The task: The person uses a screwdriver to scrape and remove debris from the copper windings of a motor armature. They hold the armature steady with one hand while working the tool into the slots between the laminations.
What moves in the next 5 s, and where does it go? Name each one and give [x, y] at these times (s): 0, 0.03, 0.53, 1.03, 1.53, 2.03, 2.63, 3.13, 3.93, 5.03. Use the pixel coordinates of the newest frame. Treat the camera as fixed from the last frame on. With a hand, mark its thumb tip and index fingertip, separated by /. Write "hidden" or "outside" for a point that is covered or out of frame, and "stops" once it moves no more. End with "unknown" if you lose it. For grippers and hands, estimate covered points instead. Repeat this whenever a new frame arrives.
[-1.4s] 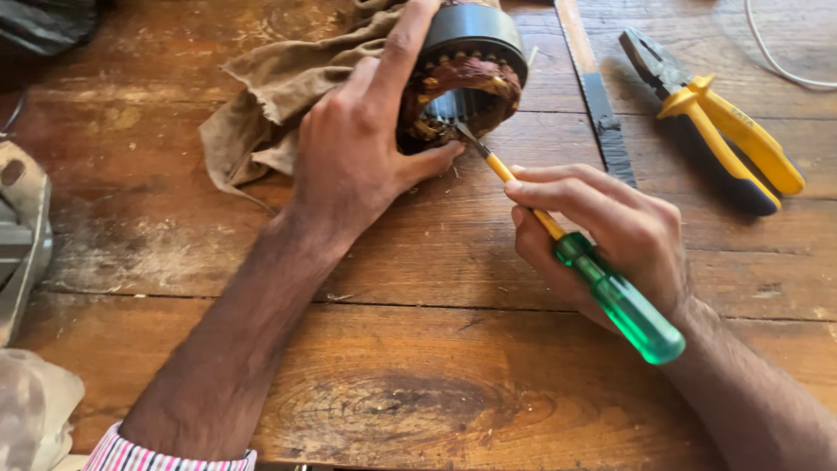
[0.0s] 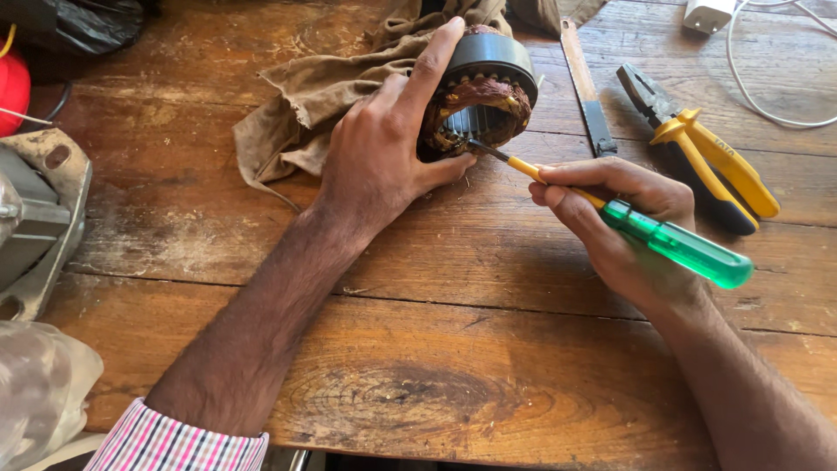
green-handled screwdriver: [612, 212] [612, 212] [619, 208] [608, 218] [601, 223] [615, 210] [614, 224] [605, 227] [801, 217] [732, 143]
right hand: [555, 193]/[546, 173] [555, 193]/[545, 173] [559, 188]/[551, 172] [549, 198]/[544, 178] [546, 199]/[538, 179] [555, 192]/[547, 175] [556, 200]/[547, 183] [550, 205]/[542, 188] [816, 143]/[733, 187] [682, 110]/[706, 97]

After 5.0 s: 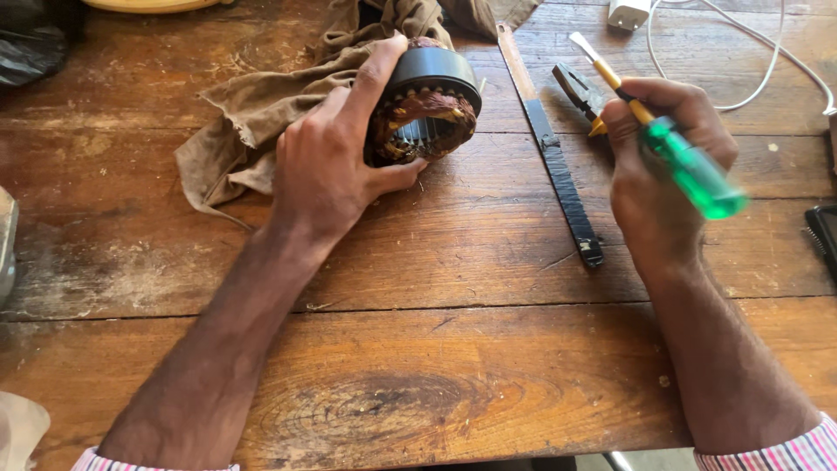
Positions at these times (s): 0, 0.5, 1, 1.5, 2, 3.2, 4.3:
green-handled screwdriver: [657, 131] [679, 121] [673, 116] [673, 113] [670, 114] [764, 99] [681, 110]
motor armature with copper windings: [425, 105] [442, 121] stops
left hand: [430, 165]/[393, 44] [446, 192]/[410, 64] [447, 191]/[411, 60] [450, 191]/[412, 60] [441, 185]/[404, 60] stops
right hand: [610, 104]/[629, 90] [620, 104]/[638, 104] [614, 101]/[632, 106] [614, 99]/[625, 105] [609, 109]/[618, 116] [710, 84]/[721, 79] [626, 87]/[646, 93]

